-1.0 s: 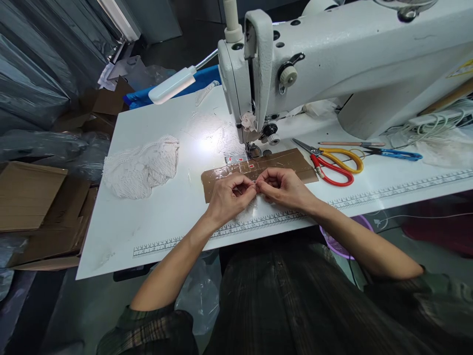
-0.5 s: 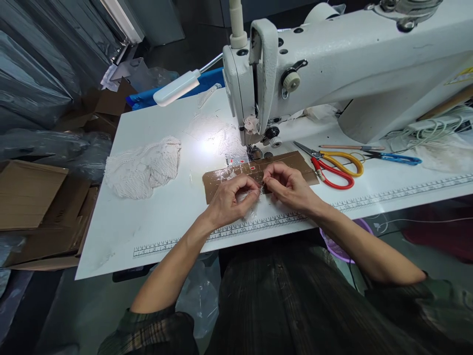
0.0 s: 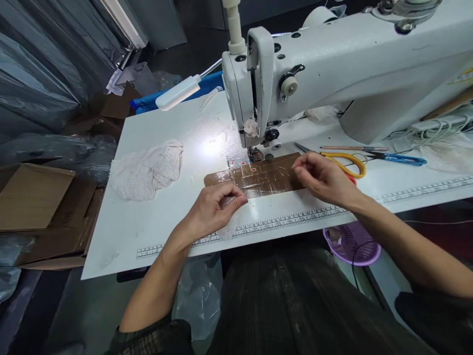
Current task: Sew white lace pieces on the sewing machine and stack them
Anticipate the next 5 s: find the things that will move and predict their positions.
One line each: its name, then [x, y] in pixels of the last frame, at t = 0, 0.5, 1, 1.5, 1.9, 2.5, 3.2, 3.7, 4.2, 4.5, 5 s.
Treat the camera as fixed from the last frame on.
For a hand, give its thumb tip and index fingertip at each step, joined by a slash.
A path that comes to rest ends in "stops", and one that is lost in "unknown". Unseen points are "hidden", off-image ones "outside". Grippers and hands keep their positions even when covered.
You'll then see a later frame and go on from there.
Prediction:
white lace piece: [232, 205] [238, 205] [244, 203] [227, 198] [243, 196] [247, 202] [247, 217] [231, 201] [236, 202] [240, 197] [245, 196]
left hand: [243, 198]/[241, 205] [247, 201]/[244, 206] [249, 197]/[248, 201] [237, 199]/[238, 184] [245, 197]/[249, 176] [254, 196]/[249, 192] [257, 210]/[254, 214] [237, 197]/[239, 202] [244, 202]/[243, 186] [240, 186]/[235, 170] [237, 192]/[234, 175]
right hand: [293, 175]/[294, 173] [254, 197]/[250, 198] [257, 193]/[259, 196] [290, 171]/[290, 171] [256, 197]/[247, 185] [250, 185]/[259, 189] [277, 203]/[279, 206] [284, 187]/[284, 180] [249, 204]/[254, 205] [248, 186]/[255, 192] [257, 180]/[266, 185]

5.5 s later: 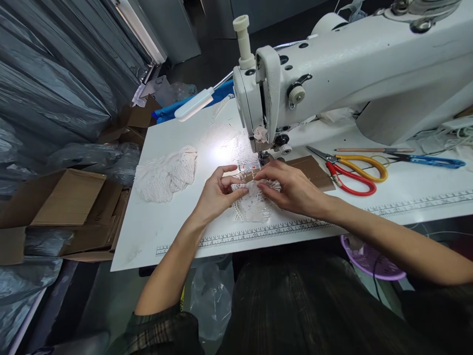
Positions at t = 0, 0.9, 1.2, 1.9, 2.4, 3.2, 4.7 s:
white lace piece: [252, 203] [242, 186] [229, 179] [226, 172] [223, 166] [218, 160] [214, 155]
left hand: [252, 190]/[239, 170] [244, 172]/[237, 159] [227, 153]/[219, 147] [218, 152]/[208, 145] [213, 152]/[215, 151] [216, 155]/[212, 151] [224, 169]/[218, 147]
right hand: [261, 187]/[256, 183] [243, 173]/[248, 171] [226, 160]/[230, 160] [225, 156]/[228, 158] [229, 156]/[229, 154] [220, 155]/[216, 156] [205, 148]/[216, 162]

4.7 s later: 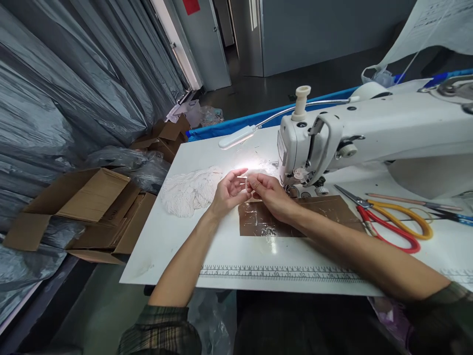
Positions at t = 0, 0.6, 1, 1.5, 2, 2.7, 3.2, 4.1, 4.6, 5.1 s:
white lace piece: [249, 182] [294, 262] [303, 271] [291, 258] [276, 264] [279, 255] [271, 253] [280, 240] [278, 232] [274, 223]
left hand: [257, 198]/[250, 174] [298, 264]/[277, 212] [313, 271]/[290, 221] [303, 250]/[295, 245] [285, 256]/[283, 261] [282, 242]/[280, 240] [276, 239]/[268, 241] [277, 226]/[269, 220] [278, 221]/[266, 219] [271, 203]/[264, 205]
right hand: [245, 177]/[249, 190] [313, 260]/[308, 243] [310, 259]/[312, 259] [303, 241]/[304, 245] [318, 244]/[323, 251] [304, 245]/[299, 239] [299, 263]/[294, 271] [282, 230]/[284, 229] [283, 222]/[280, 217] [276, 215]/[279, 221]

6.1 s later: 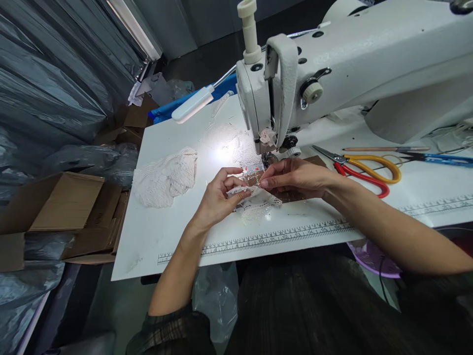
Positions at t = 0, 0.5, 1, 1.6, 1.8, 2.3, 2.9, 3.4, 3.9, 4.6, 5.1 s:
white lace piece: [253, 200] [257, 201] [257, 198] [258, 199] [259, 200] [258, 204] [257, 205] [256, 205] [241, 203] [251, 205] [252, 200]
left hand: [253, 193]/[244, 174] [243, 201]/[254, 199] [255, 191]/[250, 193] [256, 194]/[249, 197] [258, 197]/[253, 198] [259, 201]/[253, 202] [257, 200]/[252, 203] [259, 204]/[252, 207] [241, 192]/[241, 197] [254, 185]/[251, 191] [247, 175]/[244, 185]
right hand: [259, 190]/[263, 188] [263, 192]/[279, 194] [276, 202]/[273, 184] [274, 181]/[279, 192] [271, 176]/[272, 186] [275, 200]/[257, 181] [285, 178]/[283, 186] [274, 201]/[284, 209] [288, 240]/[296, 254] [253, 195]/[255, 195] [249, 189]/[254, 194]

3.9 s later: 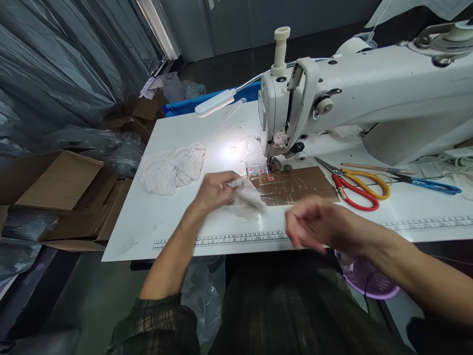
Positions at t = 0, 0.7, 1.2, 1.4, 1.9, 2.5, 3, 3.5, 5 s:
white lace piece: [245, 198] [255, 201] [257, 196] [258, 195] [260, 195] [260, 197] [259, 197] [258, 207] [254, 185]
left hand: [247, 188]/[245, 193] [261, 181]/[255, 188] [255, 172]/[250, 182] [259, 175]/[254, 182] [258, 178]/[249, 172] [259, 179]/[249, 173] [261, 182]/[251, 174] [271, 199]/[263, 187] [263, 215]/[272, 202]
right hand: [290, 228]/[294, 244] [257, 192]/[259, 193] [255, 185]/[259, 190] [256, 181]/[261, 187] [257, 181]/[264, 187] [258, 185]/[262, 187] [265, 179]/[265, 183] [272, 186]/[268, 188] [286, 184]/[273, 180]

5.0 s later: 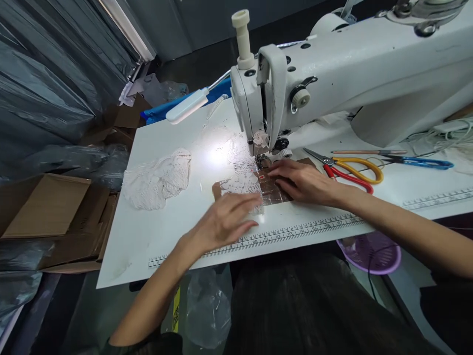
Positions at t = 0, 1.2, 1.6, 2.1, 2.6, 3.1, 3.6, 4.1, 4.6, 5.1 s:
left hand: [256, 219]/[263, 205] [246, 193]/[248, 194] [250, 204]/[255, 206] [247, 203]/[249, 204] [255, 200]/[256, 201] [250, 199]/[254, 196] [253, 206]/[258, 204] [256, 208]/[261, 205] [253, 207]/[261, 202] [258, 208]/[254, 194]
right hand: [276, 182]/[263, 180] [301, 177]/[289, 174] [264, 179]/[255, 177] [263, 183]/[252, 177] [269, 213]/[254, 208] [270, 184]/[255, 180] [268, 183]/[256, 180] [270, 185]/[257, 184] [273, 191]/[258, 191] [271, 192]/[257, 192]

